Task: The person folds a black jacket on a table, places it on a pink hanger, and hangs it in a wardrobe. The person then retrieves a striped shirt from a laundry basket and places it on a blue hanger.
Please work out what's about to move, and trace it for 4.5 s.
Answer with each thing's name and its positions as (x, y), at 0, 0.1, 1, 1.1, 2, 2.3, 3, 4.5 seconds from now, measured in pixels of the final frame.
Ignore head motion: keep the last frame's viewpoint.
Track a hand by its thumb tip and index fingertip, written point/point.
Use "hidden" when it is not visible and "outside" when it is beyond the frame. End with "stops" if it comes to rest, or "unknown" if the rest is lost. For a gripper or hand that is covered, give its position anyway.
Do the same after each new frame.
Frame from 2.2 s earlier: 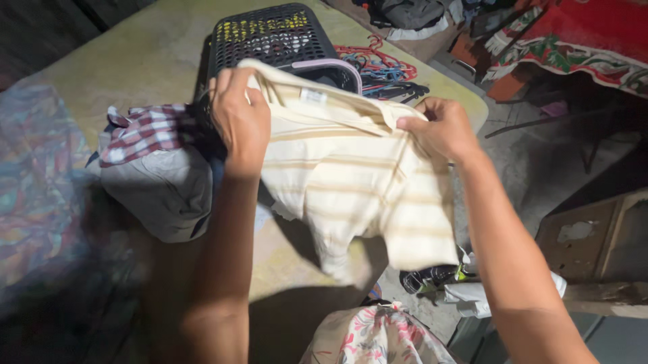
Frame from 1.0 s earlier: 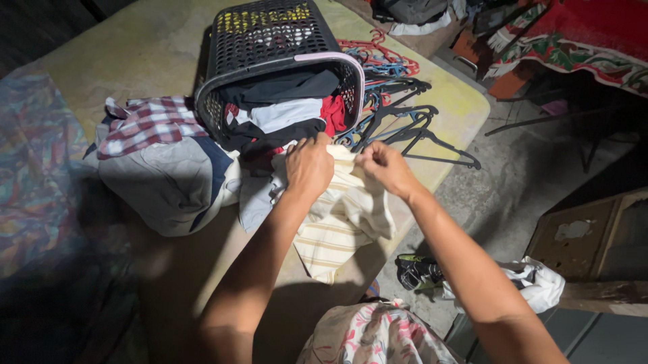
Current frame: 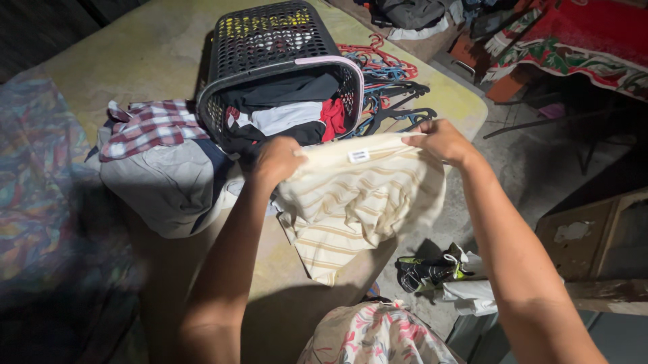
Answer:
cream striped shirt: (349, 200) (345, 192) (305, 175) (321, 191) (316, 223) (297, 216) stops
black laundry basket: (277, 73) (277, 73) (277, 73) (277, 73) (277, 73) (277, 73) (250, 8) (247, 53)
tangled pile of hangers: (387, 89) (387, 89) (387, 89) (387, 89) (387, 89) (387, 89) (387, 89) outside
left hand: (303, 155)/(297, 150) (290, 129)/(286, 129) (216, 55)/(213, 48) (209, 51)/(213, 39) (321, 156)/(331, 145) (321, 92)/(320, 70) (315, 62)/(319, 49) (376, 77)/(365, 78)
right hand: (406, 141)/(410, 141) (404, 138)/(413, 128) (362, 165)/(345, 169) (384, 154)/(360, 163) (373, 173)/(377, 167) (361, 132)/(378, 107) (342, 105)/(363, 80) (390, 83)/(404, 62)

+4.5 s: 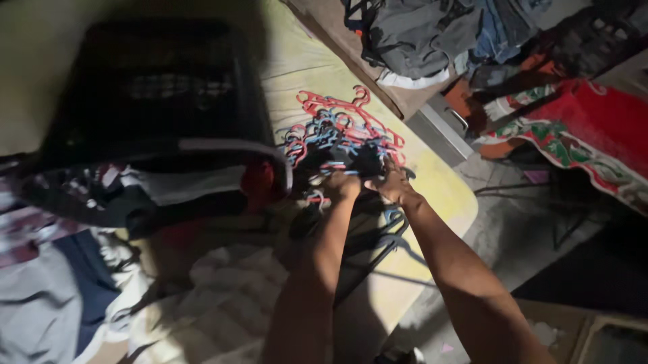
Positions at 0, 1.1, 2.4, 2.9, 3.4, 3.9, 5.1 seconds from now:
cream striped shirt: (223, 308) (223, 308) (223, 308) (223, 308) (223, 308) (223, 308) (241, 344)
tangled pile of hangers: (344, 152) (353, 153) (349, 192) (346, 178) (344, 167) (348, 191) (348, 202)
blue plastic hanger: hidden hidden (320, 239) (335, 207) (354, 205) (341, 245) outside
left hand: (348, 173)/(335, 167) (363, 187)/(340, 178) (298, 284)/(295, 276) (341, 237)/(341, 239) (361, 214)/(363, 213) (344, 292)/(342, 292) (225, 345)/(220, 333)
right hand: (365, 186)/(387, 156) (365, 194)/(368, 191) (389, 263)/(392, 259) (380, 247)/(379, 239) (378, 256)/(373, 253) (390, 266)/(387, 260) outside/(355, 363)

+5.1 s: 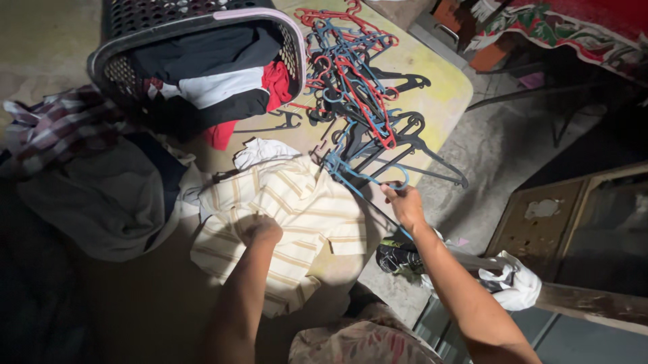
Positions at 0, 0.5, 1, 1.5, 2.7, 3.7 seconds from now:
cream striped shirt: (286, 224) (281, 218) (279, 233) (275, 248) (260, 258) (280, 254)
blue plastic hanger: (373, 190) (374, 196) (366, 201) (360, 207) (340, 194) (321, 188)
left hand: (274, 220)/(267, 213) (317, 170)/(305, 159) (282, 170)/(281, 170) (264, 190)/(263, 192) (316, 218)/(329, 196) (274, 203)/(276, 191)
right hand: (383, 187)/(383, 187) (390, 199)/(390, 200) (377, 203)/(375, 203) (367, 209)/(365, 205) (333, 202)/(332, 202) (360, 199)/(367, 198)

